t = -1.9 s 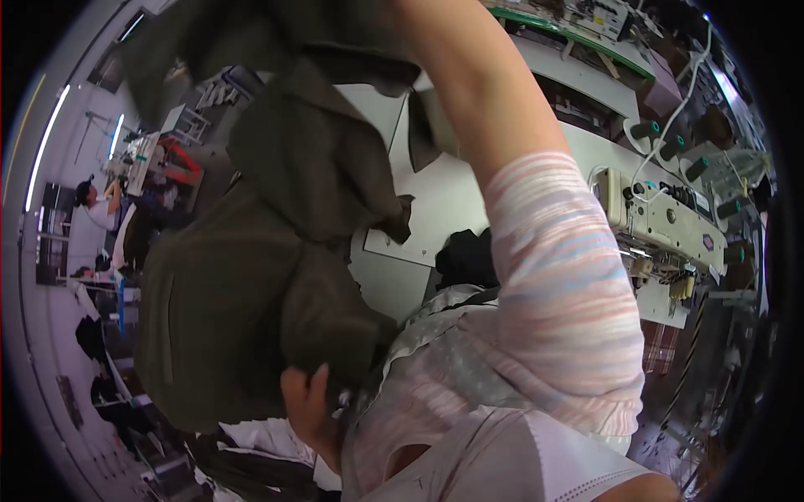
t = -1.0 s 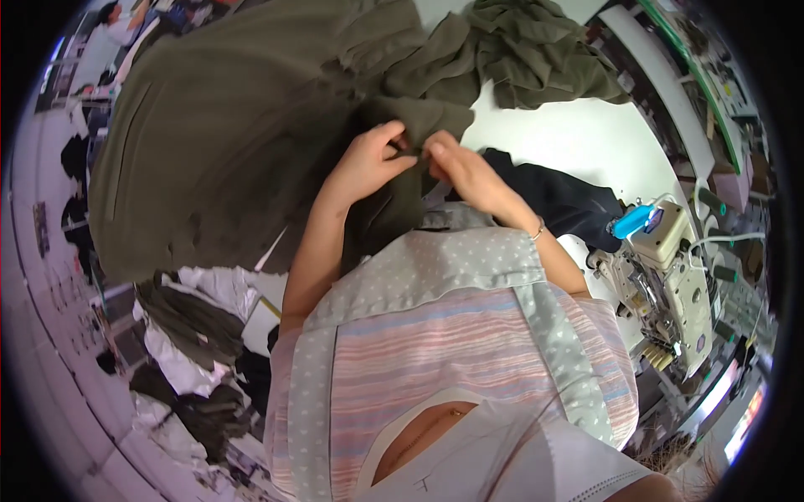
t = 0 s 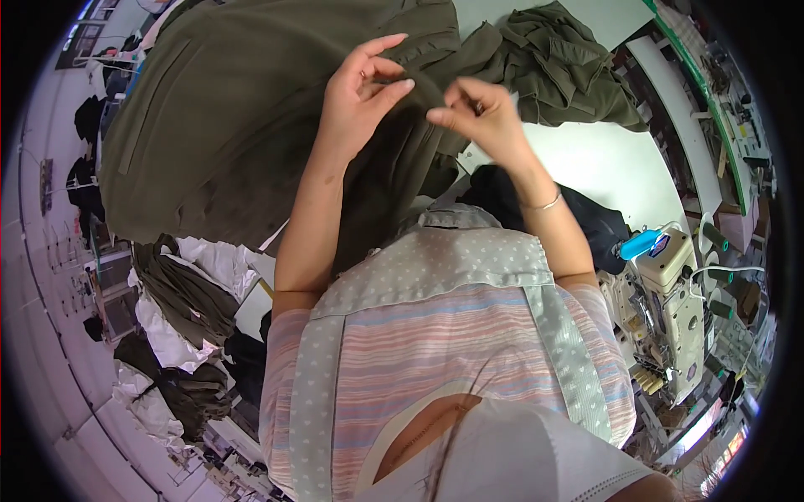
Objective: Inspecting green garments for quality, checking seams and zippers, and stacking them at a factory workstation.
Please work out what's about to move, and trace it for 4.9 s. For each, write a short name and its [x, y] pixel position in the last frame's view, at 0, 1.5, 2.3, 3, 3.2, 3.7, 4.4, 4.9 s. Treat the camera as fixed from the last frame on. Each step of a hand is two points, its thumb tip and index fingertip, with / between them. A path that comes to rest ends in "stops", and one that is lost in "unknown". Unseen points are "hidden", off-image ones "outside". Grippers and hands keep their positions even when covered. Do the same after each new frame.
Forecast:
thread snips: [475, 107] hidden [454, 6] [418, 29] [427, 27] [448, 96] [467, 187] [454, 167]
olive green garment panel: [396, 151] hidden [273, 69] [297, 120] [298, 121] [285, 103] stops
olive green garment panel: [459, 69] [459, 69] [459, 69] [459, 69] [459, 69] [449, 131] [450, 163] [437, 178]

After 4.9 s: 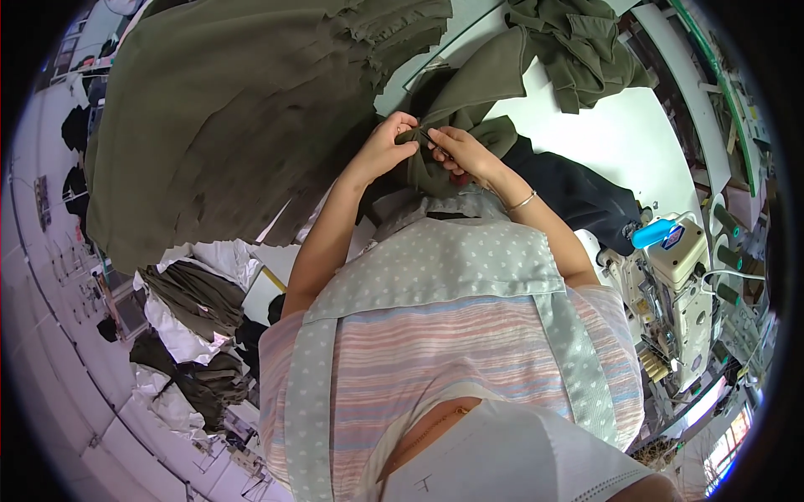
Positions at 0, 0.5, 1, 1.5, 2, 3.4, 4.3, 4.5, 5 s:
thread snips: [436, 146] [447, 149] [378, 53] outside hidden hidden hidden outside [556, 142]
olive green garment panel: [417, 161] [419, 157] [380, 140] [277, 185] [152, 378] [244, 151] [232, 82] [248, 111] [220, 151]
left hand: [416, 145]/[419, 126] [410, 141]/[414, 122] [339, 108]/[320, 87] [217, 125]/[194, 116] [135, 394]/[122, 388] [123, 223]/[82, 185] unknown
right hand: [433, 129]/[433, 148] [431, 129]/[435, 138] [347, 79]/[353, 52] [379, 4]/outside unknown

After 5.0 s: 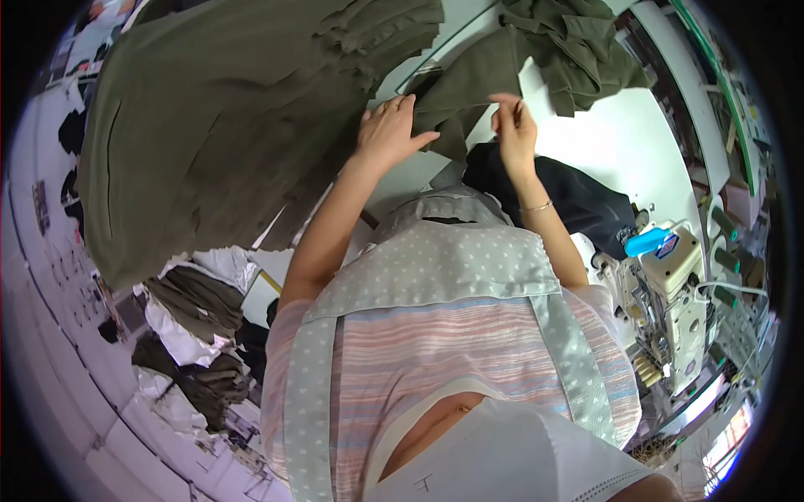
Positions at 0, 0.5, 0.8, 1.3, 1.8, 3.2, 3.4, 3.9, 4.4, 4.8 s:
thread snips: [516, 114] [578, 129] [481, 103] [337, 268] [307, 306] [432, 233] [508, 191] hidden hidden hidden
olive green garment panel: [446, 107] [271, 229] [276, 266] [223, 377] [235, 428] [235, 256] [325, 164] [364, 46] [506, 46] [99, 138]
left hand: [426, 130]/[411, 96] [224, 256]/[224, 231] [228, 301]/[218, 284] [219, 396]/[216, 385] [204, 461]/[214, 459] [118, 264]/[85, 197] [213, 189]/[185, 40] [298, 16]/outside [307, 135]/[284, 94] unknown
right hand: [504, 102]/[493, 97] [564, 105]/[563, 98] [458, 97]/[459, 93] [312, 260]/[326, 279] [278, 299]/[297, 321] [359, 286]/[344, 246] [372, 208]/[343, 140] unknown

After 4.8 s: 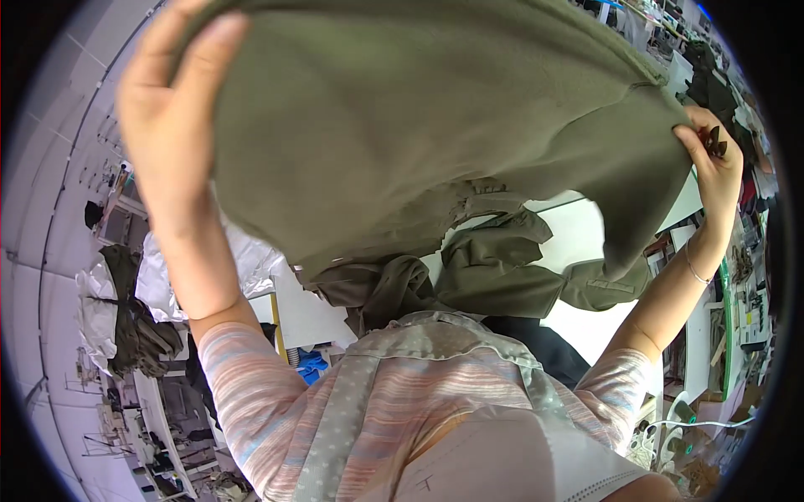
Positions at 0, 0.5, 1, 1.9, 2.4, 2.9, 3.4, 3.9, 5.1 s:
thread snips: [715, 143] [650, 78] [623, 174] [563, 286] [503, 284] [441, 281] [444, 284] [446, 287] [596, 198]
olive green garment panel: [427, 113] [355, 111] [356, 117] [339, 166] stops
olive green garment panel: [383, 286] [383, 286] [383, 286] [383, 286] [375, 282] [408, 300] [412, 303] [416, 307] [505, 204]
left hand: [210, 24]/outside [118, 11]/outside [242, 57]/[228, 51] [443, 283]/[448, 268] [426, 297]/[427, 287] [429, 274]/[429, 269] [432, 278]/[432, 272] [433, 284]/[433, 277] [532, 88]/[542, 101]
right hand: [681, 118]/[681, 112] [629, 69]/[619, 61] [480, 29]/[475, 23] [562, 272]/[555, 267] [471, 285]/[468, 274] [445, 271]/[439, 289] [444, 271]/[442, 287] [446, 274]/[445, 290] [571, 187]/[576, 174]

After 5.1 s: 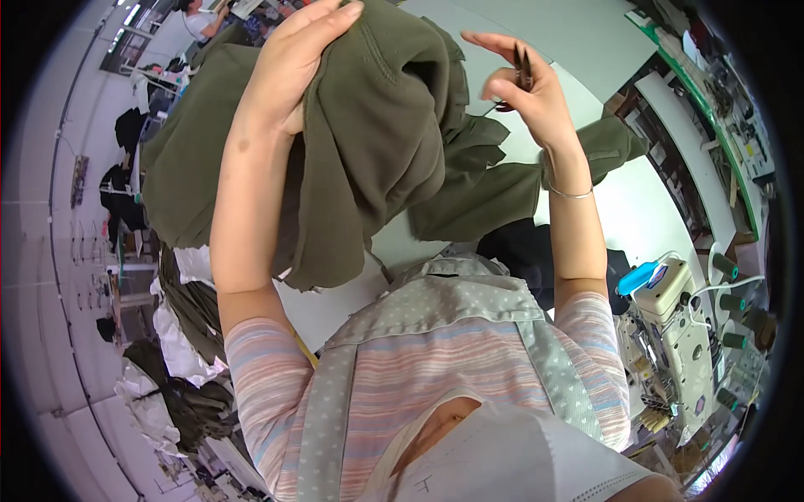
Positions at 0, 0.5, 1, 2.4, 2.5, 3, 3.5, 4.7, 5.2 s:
thread snips: [520, 73] [564, 1] [566, 72] [457, 42] [462, 51] [562, 226] [547, 273] hidden hidden
olive green garment panel: [371, 138] [498, 95] [229, 216] [306, 105] [314, 104] [374, 93] stops
olive green garment panel: [477, 188] [477, 188] [477, 188] [477, 188] [477, 188] [488, 200] [472, 182] [379, 231] [285, 260]
olive green garment panel: [605, 147] [605, 147] [605, 147] [605, 147] [605, 147] [605, 147] [603, 162] [560, 135] [530, 142]
left hand: outside/[383, 2] [419, 126]/[413, 106] [134, 292]/[134, 280] [174, 158]/[166, 133] [171, 153]/[164, 131] [504, 200]/[513, 180] [565, 183]/[559, 186] [305, 169]/[302, 146] [278, 210]/[265, 188]
right hand: [484, 75]/[484, 58] [522, 6]/[521, 7] [548, 97]/[555, 77] [411, 52]/[407, 39] [459, 54]/[459, 44] [563, 213]/[550, 213] [551, 257]/[538, 258] [588, 106]/[586, 114] unknown

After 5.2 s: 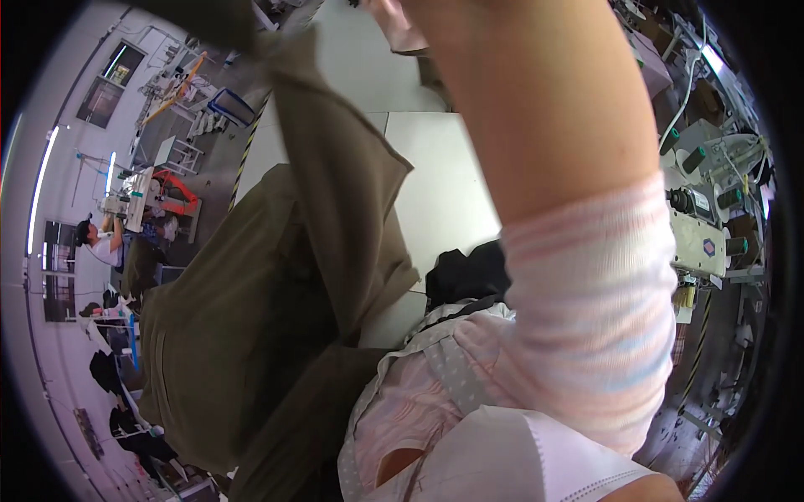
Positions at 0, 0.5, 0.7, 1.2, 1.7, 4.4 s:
thread snips: hidden hidden hidden [373, 313] [383, 315] outside
olive green garment panel: [301, 420] [339, 395] [364, 356] [378, 359] [384, 364] [176, 265]
olive green garment panel: [399, 219] [356, 286] stops
left hand: [271, 393]/[251, 382] [301, 430]/[297, 418] [342, 350]/[337, 353] [365, 323]/[350, 295] [375, 326]/[363, 294] unknown

